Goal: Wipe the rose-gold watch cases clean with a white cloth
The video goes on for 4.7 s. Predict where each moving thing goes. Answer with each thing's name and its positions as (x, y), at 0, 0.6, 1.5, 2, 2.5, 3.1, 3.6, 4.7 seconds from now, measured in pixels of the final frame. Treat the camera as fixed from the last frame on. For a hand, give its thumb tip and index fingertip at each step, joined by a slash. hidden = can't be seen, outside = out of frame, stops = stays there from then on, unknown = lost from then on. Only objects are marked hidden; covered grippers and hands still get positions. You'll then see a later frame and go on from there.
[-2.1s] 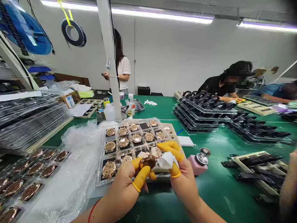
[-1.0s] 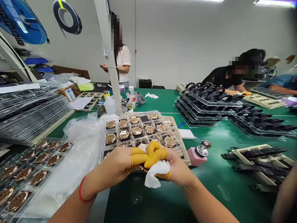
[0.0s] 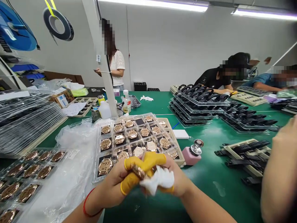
white cloth: (159, 180) (149, 166) (155, 146) (156, 163) (152, 156) (148, 171) (153, 169) (154, 181)
rose-gold watch case: (139, 172) (142, 158) (150, 164) (144, 162) (148, 166) (142, 159) (145, 159) (142, 169)
left hand: (142, 175)/(147, 181) (143, 166)/(144, 159) (147, 170)/(151, 171) (149, 170)/(150, 165) (151, 170)/(150, 171) (144, 165)/(149, 159) (140, 160)/(151, 164) (136, 166)/(140, 161)
right hand: (150, 192)/(142, 175) (146, 163)/(138, 156) (150, 147)/(147, 143) (148, 161)/(151, 166) (141, 159)/(139, 156) (138, 180)/(133, 161) (145, 164)/(137, 160) (141, 177)/(139, 167)

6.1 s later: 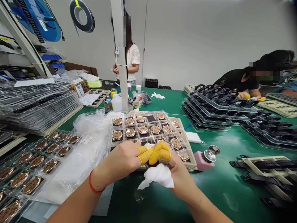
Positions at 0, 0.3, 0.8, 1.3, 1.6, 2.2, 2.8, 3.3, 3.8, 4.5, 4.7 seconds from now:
white cloth: (158, 177) (164, 182) (178, 197) (163, 175) (167, 172) (170, 166) (159, 171) (171, 166) (161, 178) (146, 196) (147, 196)
rose-gold watch case: (152, 163) (154, 168) (155, 182) (153, 160) (156, 157) (155, 161) (156, 157) (157, 159) (166, 180) (150, 109) (153, 115)
left hand: (146, 157)/(145, 160) (147, 162)/(153, 161) (150, 170)/(157, 171) (150, 165)/(154, 166) (150, 159)/(157, 155) (148, 160)/(150, 165) (153, 158)/(151, 159) (154, 158)/(157, 155) (166, 183)/(166, 186) (150, 111)/(148, 111) (155, 114)/(153, 113)
right hand: (146, 173)/(151, 166) (150, 178)/(152, 172) (159, 191)/(157, 185) (157, 166)/(148, 158) (160, 161)/(157, 150) (161, 163)/(155, 163) (150, 166)/(148, 159) (162, 161)/(152, 175) unknown

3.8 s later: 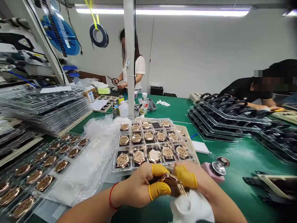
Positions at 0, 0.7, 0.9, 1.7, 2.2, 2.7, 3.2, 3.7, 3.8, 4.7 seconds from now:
white cloth: (167, 184) (152, 201) (152, 201) (166, 185) (169, 171) (174, 156) (175, 162) (186, 164) (172, 168) (172, 194)
rose-gold watch case: (172, 185) (156, 116) (158, 122) stops
rose-gold watch case: (147, 125) (147, 125) (147, 125) (147, 125) (160, 165) (171, 166) (163, 162) (164, 156) (163, 155) (168, 177)
left hand: (171, 188)/(171, 193) (156, 118)/(154, 118) (161, 121)/(158, 119) (148, 130)/(146, 129) (161, 166)/(165, 166) (165, 165)/(168, 166) (164, 164)/(167, 163) (163, 159)/(164, 153) (166, 162)/(164, 154) (162, 173)/(162, 173)

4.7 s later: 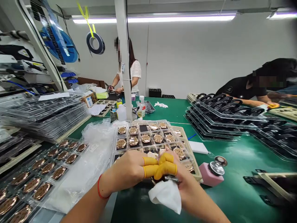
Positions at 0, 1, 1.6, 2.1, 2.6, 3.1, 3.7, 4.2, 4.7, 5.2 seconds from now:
white cloth: (166, 195) (174, 178) (182, 158) (176, 183) (163, 191) (175, 181) (181, 189) (168, 192) (183, 222) outside
rose-gold watch case: (162, 178) (158, 164) (169, 170) (163, 165) (159, 166) (164, 165) (161, 171) (159, 175) (166, 198) (164, 207)
left hand: (158, 173)/(158, 174) (159, 169)/(160, 159) (161, 171)/(168, 167) (164, 173)/(167, 174) (158, 165)/(162, 166) (158, 168)/(165, 163) (157, 168)/(167, 165) (158, 171)/(164, 169) (161, 190)/(166, 191) (168, 203)/(160, 202)
right hand: (154, 185)/(152, 175) (167, 169)/(158, 158) (173, 151)/(167, 150) (163, 168)/(167, 177) (156, 174)/(161, 175) (167, 167)/(164, 162) (166, 178)/(161, 168) (157, 178)/(158, 177) (167, 211)/(170, 203) (172, 222)/(166, 211)

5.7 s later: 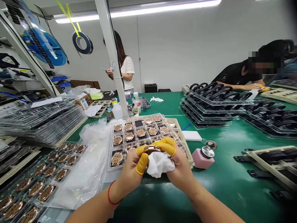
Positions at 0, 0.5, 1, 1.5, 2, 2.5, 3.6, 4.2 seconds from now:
white cloth: (160, 164) (156, 167) (156, 168) (152, 165) (136, 184) (133, 178) (221, 150) (205, 147)
rose-gold watch case: (153, 150) (149, 149) (149, 147) (131, 131) (138, 122) stops
rose-gold watch case: (129, 126) (129, 126) (129, 126) (129, 126) (128, 125) (128, 125) hidden (153, 146)
left hand: (156, 157)/(161, 156) (150, 152)/(154, 153) (147, 149)/(163, 164) (133, 132)/(134, 137) (142, 120)/(141, 120) (131, 127)/(130, 124) unknown
right hand: (154, 155)/(148, 150) (149, 160)/(144, 151) (149, 157)/(146, 156) (144, 158)/(141, 153) (128, 187)/(128, 178) (132, 188)/(125, 170) (217, 148)/(219, 146) (209, 153)/(204, 151)

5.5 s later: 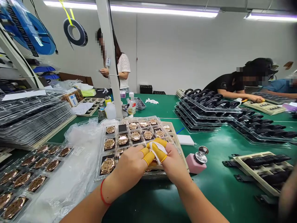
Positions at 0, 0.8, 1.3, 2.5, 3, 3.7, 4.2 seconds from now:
white cloth: (157, 151) (159, 150) (163, 154) (169, 145) (159, 149) (159, 155) (162, 160)
rose-gold watch case: (152, 161) (152, 159) (148, 149) (149, 151) (152, 157) (142, 151) (145, 153)
left hand: (154, 160)/(150, 163) (148, 157)/(146, 165) (151, 153)/(153, 152) (156, 153)/(156, 150) (146, 157)/(151, 160) (147, 150)/(148, 144) (142, 154)/(149, 147)
right hand: (148, 147)/(145, 147) (149, 149)/(146, 148) (153, 150)/(150, 140) (164, 139)/(157, 134) (156, 148)/(149, 144) (148, 152)/(144, 144) (156, 154)/(144, 146)

